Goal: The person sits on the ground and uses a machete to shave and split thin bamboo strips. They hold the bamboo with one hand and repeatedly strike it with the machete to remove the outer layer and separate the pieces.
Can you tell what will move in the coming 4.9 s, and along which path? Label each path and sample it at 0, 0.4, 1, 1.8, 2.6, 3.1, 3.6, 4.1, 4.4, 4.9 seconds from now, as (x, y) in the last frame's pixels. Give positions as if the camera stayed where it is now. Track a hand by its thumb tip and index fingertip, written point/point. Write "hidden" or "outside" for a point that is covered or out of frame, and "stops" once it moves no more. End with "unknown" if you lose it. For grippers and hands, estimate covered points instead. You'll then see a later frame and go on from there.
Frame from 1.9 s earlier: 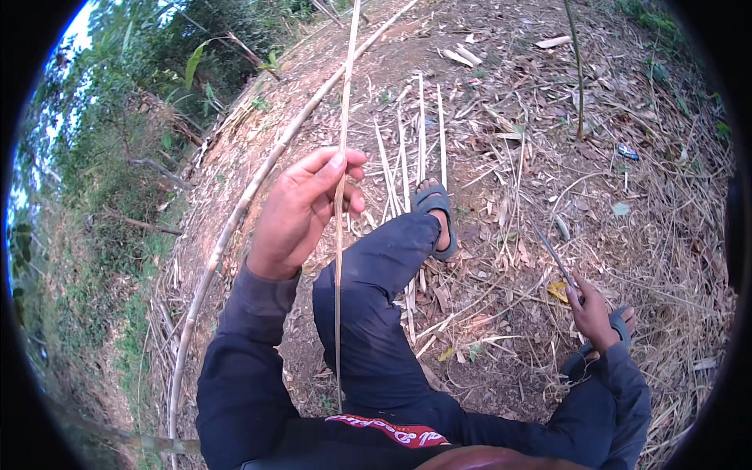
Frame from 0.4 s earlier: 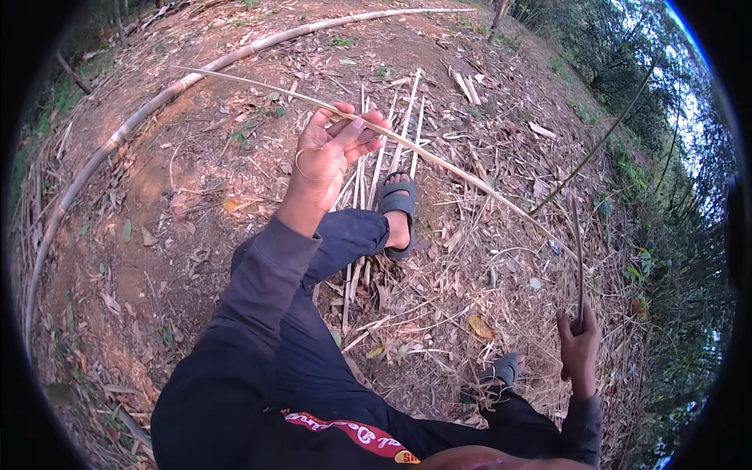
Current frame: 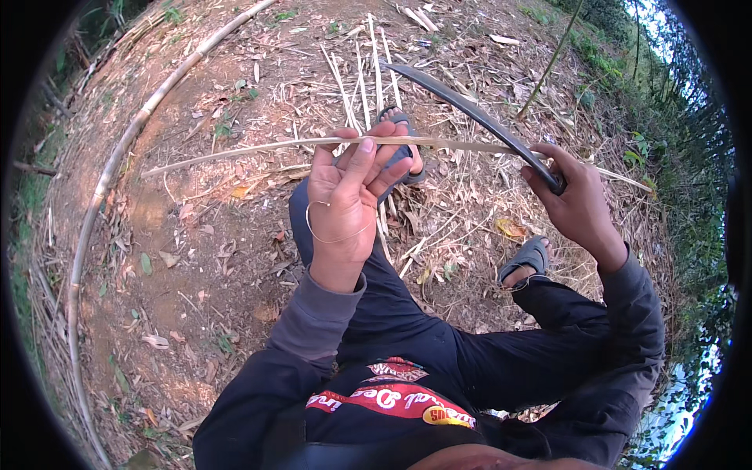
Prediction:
machete with wooden handle: (499, 129) (470, 70) (503, 132) (517, 195) (539, 186) (464, 196) (460, 177) (472, 166) stops
long thin bamboo strip: (399, 141) (475, 88) (431, 132) (471, 216) (489, 215) (482, 197) (472, 187) (477, 182) (480, 183) (470, 187)
left hand: (366, 144)/(358, 130) (542, 269)/(542, 245) (568, 306)/(568, 280) (443, 232)/(441, 212) (466, 222)/(464, 235) (473, 205)/(472, 213) (470, 183)/(473, 193) (474, 181)/(477, 190) (478, 182)/(481, 189) (468, 187)/(470, 192)
right hand: (529, 173)/(534, 148) (461, 86)/(475, 100) (493, 161)/(495, 175) (511, 218)/(512, 221) (529, 196)/(541, 181) (477, 220)/(479, 194) (475, 197)/(472, 171) (484, 186)/(487, 161) (487, 186)/(492, 161) (482, 184)/(503, 167)

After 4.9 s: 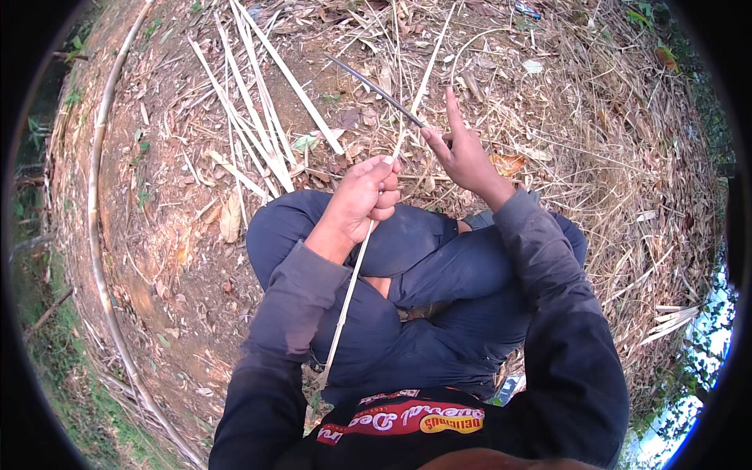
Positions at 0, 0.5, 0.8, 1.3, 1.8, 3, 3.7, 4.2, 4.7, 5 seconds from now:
machete with wooden handle: (397, 106) (400, 112) (394, 126) (411, 102) (382, 142) (393, 38) (385, 119) (370, 135) (479, 36) (380, 135)
long thin bamboo strip: (394, 159) (397, 153) (394, 169) (392, 169) (386, 165) (369, 80) (420, 93) (409, 112) (432, 133) (411, 105)
left hand: (391, 159)/(396, 168) (394, 156)/(399, 169) (389, 173)/(393, 187) (389, 172)/(393, 185) (384, 171)/(388, 181) (346, 121)/(367, 127) (409, 130)/(420, 141) (406, 139)/(419, 152) (420, 151)/(435, 165) (399, 139)/(414, 153)
right hand: (422, 133)/(454, 86) (421, 131)/(451, 123) (421, 147)/(447, 145) (435, 124)/(465, 122) (410, 157)/(436, 148) (447, 101)/(446, 83) (417, 124)/(455, 111) (402, 152)/(435, 133) (491, 60)/(500, 82) (412, 138)/(443, 124)

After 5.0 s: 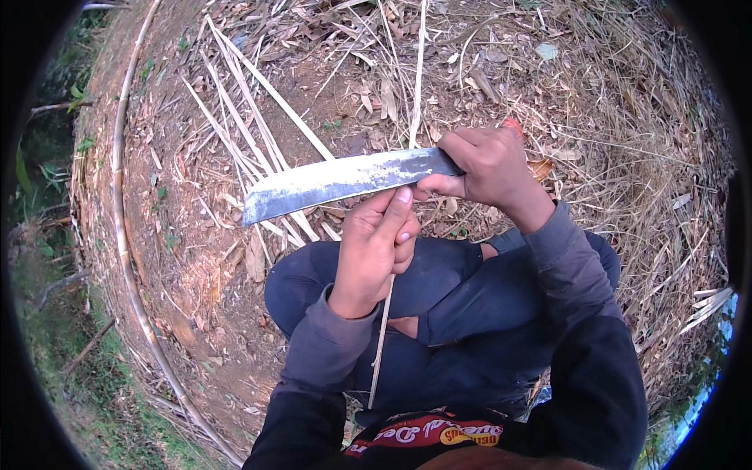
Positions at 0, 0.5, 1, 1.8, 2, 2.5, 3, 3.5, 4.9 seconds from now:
machete with wooden handle: (388, 170) (427, 65) (373, 171) (452, 33) (375, 190) (464, 31) (447, 130) stops
long thin bamboo strip: (412, 143) (417, 172) (415, 148) (428, 179) (420, 157) (407, 181) (284, 162) (309, 36) outside
left hand: (403, 189)/(423, 199) (412, 190)/(427, 206) (406, 187)/(421, 205) (421, 195)/(432, 216) (411, 195)/(421, 213) (399, 206)/(409, 227) (282, 238)/(290, 233) (186, 209)/(195, 181) (181, 132)/(180, 138)
right hand: (420, 178)/(455, 153) (455, 97)/(488, 104) (409, 192)/(451, 167) (456, 89)/(490, 101) (411, 182)/(453, 157) (480, 69)/(496, 91) (445, 111)/(463, 90) (532, 56)/(542, 25) (606, 58)/(604, 41)

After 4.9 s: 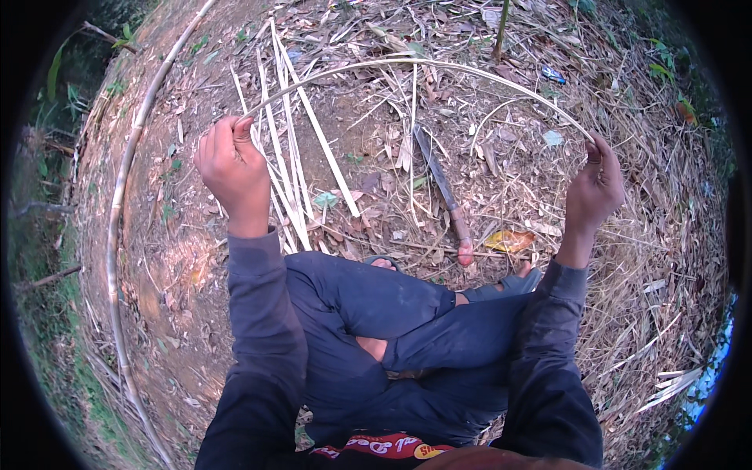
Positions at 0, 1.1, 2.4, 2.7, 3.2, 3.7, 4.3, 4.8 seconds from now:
machete with wooden handle: (447, 193) (447, 193) (447, 179) (439, 159) (344, 207) (327, 308) (328, 289) (350, 223)
long thin bamboo strip: (411, 61) (314, 10) (76, 166) (267, 208) (351, 238) (362, 255) stops
left hand: (246, 116)/(239, 121) (298, 110)/(284, 97) (92, 239)/(97, 199) (260, 296)/(272, 280) (339, 303)/(356, 306) (349, 307)/(363, 317) (342, 315)/(352, 336) (346, 332)/(353, 350)
right hand: (592, 148)/(593, 134) (523, 143)/(519, 130) (450, 198)/(460, 190) (428, 173)/(439, 172) (373, 252)/(368, 198) (366, 313)/(336, 279) (369, 304)/(341, 267) (382, 249)/(367, 213)

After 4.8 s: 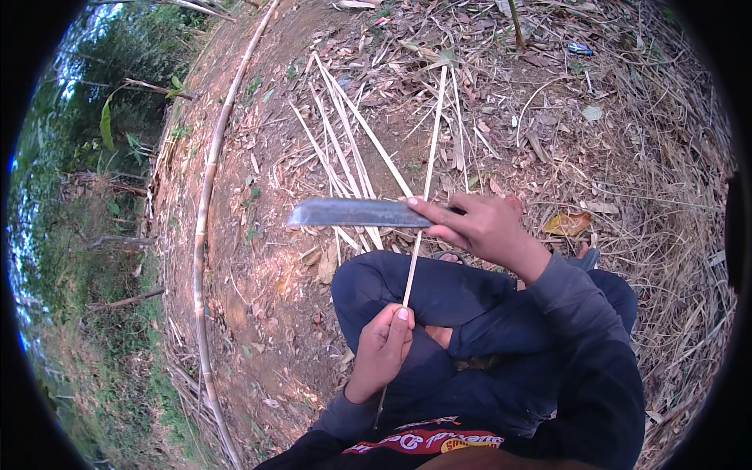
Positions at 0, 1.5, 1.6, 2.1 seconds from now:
machete with wooden handle: (397, 214) (490, 145) (490, 145) (476, 155)
long thin bamboo strip: (417, 244) (435, 280) (433, 280) (425, 283)
left hand: (405, 311)/(413, 329) (428, 296)/(440, 298) (427, 296)/(438, 298) (408, 294)/(425, 291)
right hand: (431, 236)/(413, 206) (461, 169)/(457, 153) (462, 169)/(458, 153) (453, 180)/(442, 172)

